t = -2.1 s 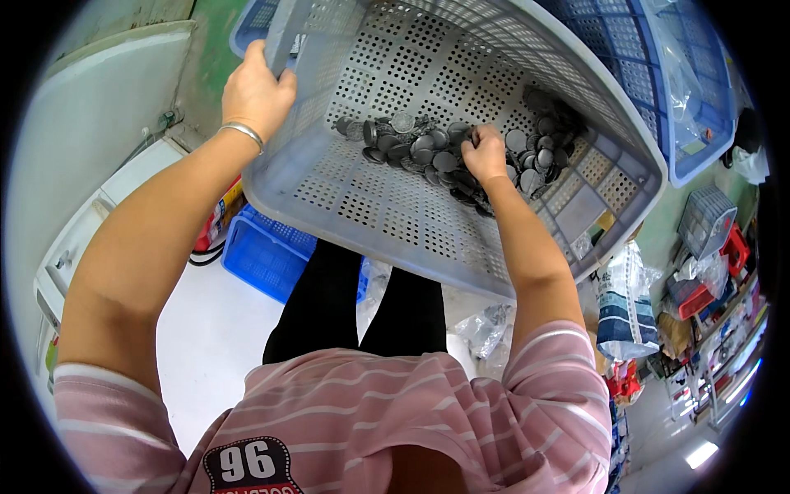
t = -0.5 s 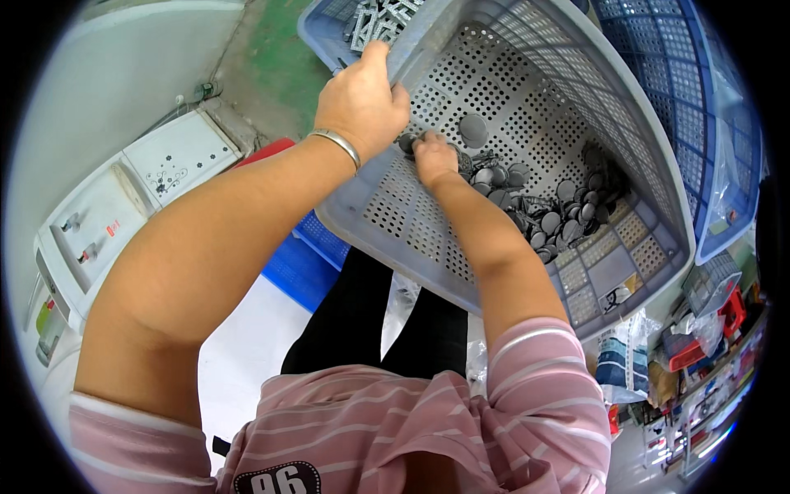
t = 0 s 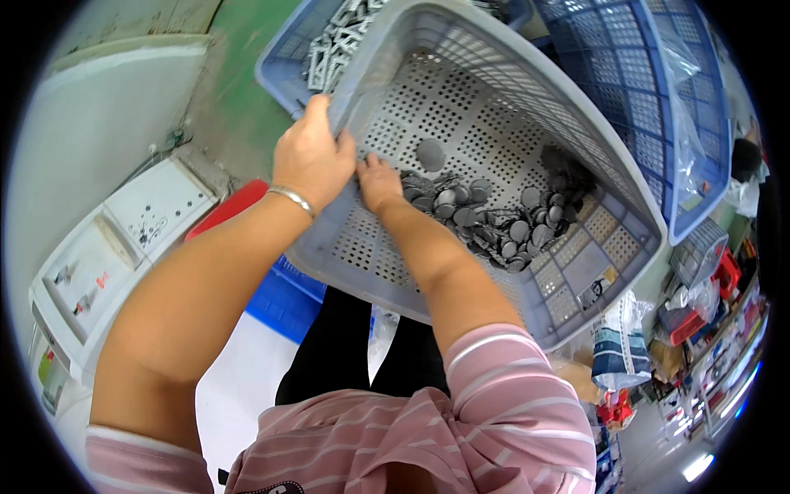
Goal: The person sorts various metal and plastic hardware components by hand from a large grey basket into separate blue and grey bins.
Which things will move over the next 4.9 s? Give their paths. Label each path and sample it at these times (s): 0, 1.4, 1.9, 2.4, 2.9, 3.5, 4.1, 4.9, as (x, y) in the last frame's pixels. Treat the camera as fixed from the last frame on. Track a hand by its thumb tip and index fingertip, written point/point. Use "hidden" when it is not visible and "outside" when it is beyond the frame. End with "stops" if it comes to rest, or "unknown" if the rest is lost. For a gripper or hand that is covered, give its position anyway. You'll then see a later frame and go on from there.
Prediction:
large grey perforated basket: (475, 173) (477, 188) (476, 185) (473, 190) (475, 184) (483, 183) (471, 180) (473, 177)
light grey metal disc: hidden hidden hidden hidden (472, 210) (695, 136) hidden hidden
left hand: (342, 130)/(327, 103) (336, 120)/(317, 94) (327, 122)/(311, 98) (334, 122)/(315, 94) (335, 120)/(319, 94) (336, 129)/(321, 105) (337, 130)/(321, 103) (343, 123)/(328, 99)
right hand: (367, 177)/(364, 166) (524, 237)/(544, 236) (492, 230)/(509, 224) (504, 205)/(506, 199) (465, 217)/(474, 213) (707, 141)/(698, 131) (660, 125)/(663, 116) (471, 170)/(466, 160)

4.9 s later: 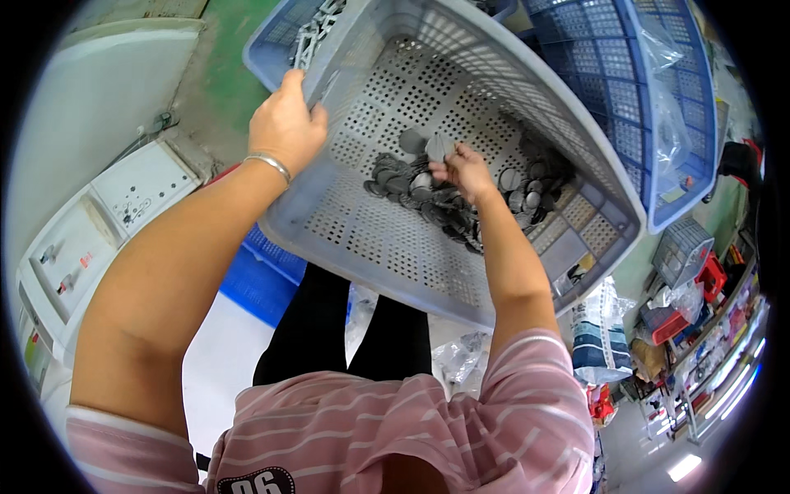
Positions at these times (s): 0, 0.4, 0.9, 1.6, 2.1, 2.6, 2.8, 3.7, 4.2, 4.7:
large grey perforated basket: (451, 161) (465, 163) (445, 166) (440, 155) (459, 152) (471, 162) (462, 165) (476, 178) stops
grey metal disc: (439, 148) (658, 73) hidden hidden hidden hidden hidden hidden hidden hidden
large dark grey disc: (412, 141) (412, 141) (412, 141) (407, 166) (413, 163) (669, 17) (667, 28) hidden hidden hidden
left hand: (319, 100)/(306, 78) (312, 110)/(297, 83) (313, 111)/(299, 83) (318, 107)/(302, 79) (320, 103)/(308, 78) (314, 109)/(304, 82) (318, 108)/(308, 82) (391, 178)/(409, 137) (404, 198)/(398, 158) (415, 204)/(414, 164)
right hand: (449, 154)/(445, 144) (658, 89)/(665, 81) (612, 65)/(616, 53) (423, 174)/(413, 167) (416, 173)/(411, 165) (667, 23)/(667, 16) (663, 26)/(664, 19) (441, 198)/(454, 180) (433, 220)/(439, 189) (433, 203)/(435, 184)

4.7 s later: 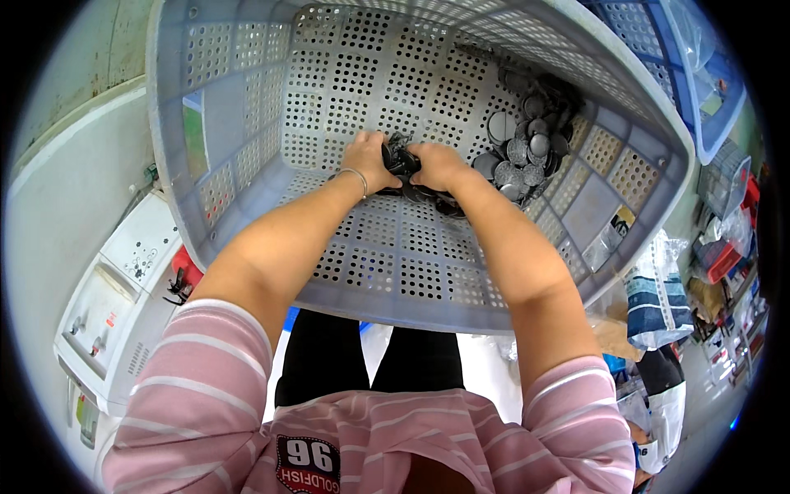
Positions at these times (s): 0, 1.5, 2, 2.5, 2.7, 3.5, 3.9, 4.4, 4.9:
handful of dark metal discs: (400, 161) outside hidden hidden hidden hidden hidden hidden hidden
dark metal strip: hidden (439, 348) hidden (647, 399) hidden hidden hidden hidden hidden
left hand: (395, 186)/(383, 141) (403, 264)/(492, 233) unknown
right hand: (415, 180)/(413, 157) (488, 372)/(520, 377) unknown

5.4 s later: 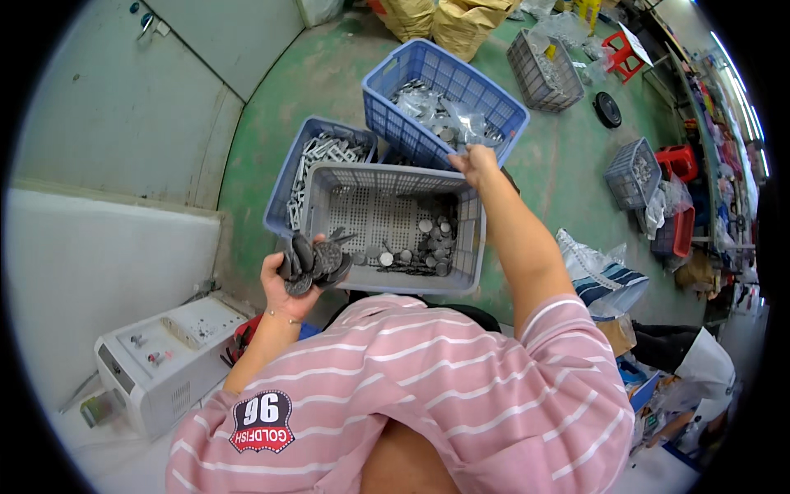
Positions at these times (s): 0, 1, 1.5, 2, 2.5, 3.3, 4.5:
handful of dark metal discs: (314, 263) (370, 244) (375, 244) (389, 241) (389, 244) (390, 248) (351, 257)
long thin metal strip: (338, 240) (427, 198) (538, 203) hidden hidden hidden hidden
dark round metal disc: hidden hidden hidden (414, 229) (479, 222) (467, 235) hidden
left hand: (278, 252)/(318, 237) (342, 222)/(359, 210) (352, 221)/(367, 210) (365, 214)/(387, 202) unknown
right hand: (466, 148)/(460, 149) (486, 188)/(476, 184) (557, 212)/(558, 207) (423, 254)/(422, 217) (485, 193)/(471, 185) (466, 215)/(458, 201) (419, 161)/(409, 164)

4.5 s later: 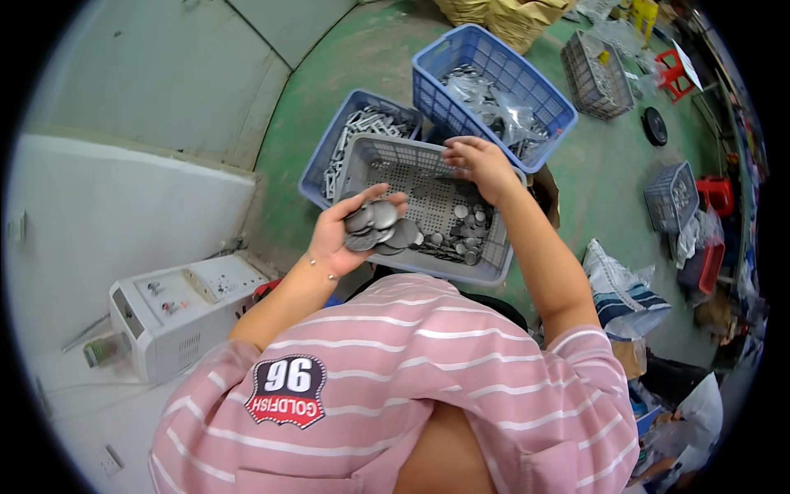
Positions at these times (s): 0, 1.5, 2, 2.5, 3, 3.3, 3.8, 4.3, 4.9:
handful of dark metal discs: (378, 228) (414, 242) (413, 236) (416, 243) (417, 239) (415, 237) (416, 241) (370, 234) (398, 206)
small stack of grey discs: hidden (453, 224) (470, 199) (466, 204) (462, 208) (460, 211) (436, 218) (504, 125) hidden
left hand: (360, 196)/(385, 188) (404, 191)/(438, 212) (411, 208)/(433, 203) (405, 194)/(439, 211) (408, 196)/(433, 207) (410, 208)/(435, 207) (420, 229)/(432, 216) (368, 218)/(380, 203) (383, 192)/(391, 166)
right hand: (457, 143)/(447, 145) (440, 198)/(436, 201) (453, 208)/(446, 189) (420, 247)/(421, 218) (424, 238)/(426, 204) (462, 210)/(453, 184) (435, 211)/(434, 208) (508, 129)/(504, 136) (432, 203)/(427, 193)

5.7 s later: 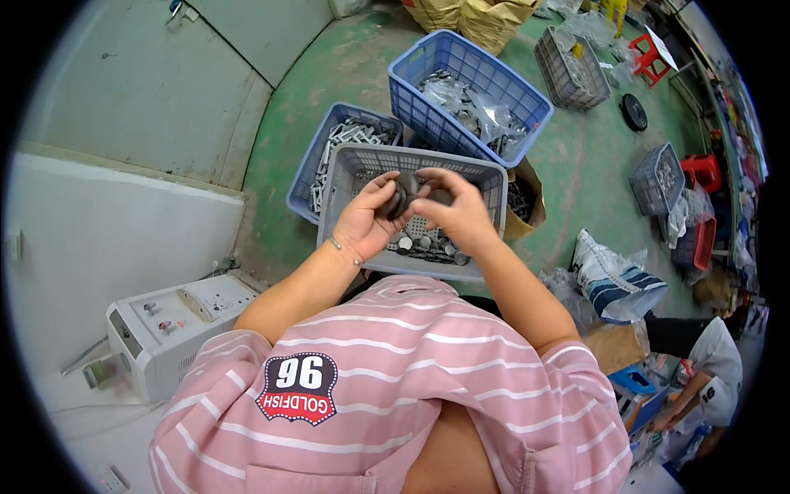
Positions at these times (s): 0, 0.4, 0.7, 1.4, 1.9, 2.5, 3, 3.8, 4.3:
handful of dark metal discs: (396, 200) (396, 205) (402, 207) (368, 209) (363, 219) (411, 209) (485, 205) hidden hidden
small stack of grey discs: (421, 189) (452, 206) (431, 202) (454, 196) (468, 108) hidden hidden hidden hidden
left hand: (385, 183)/(393, 174) (376, 178)/(403, 177) (380, 181)/(406, 186) (365, 201)/(372, 195) (357, 208)/(360, 209) (400, 205)/(405, 206) (396, 223)/(399, 223) (372, 234)/(368, 232) (322, 225)/(315, 218)
right hand: (424, 196)/(425, 179) (445, 188)/(444, 167) (418, 211)/(420, 187) (452, 192)/(451, 182) (468, 101)/(469, 97) (412, 211)/(410, 205) (493, 203)/(486, 201) (471, 213)/(473, 206) (496, 230)/(498, 238)

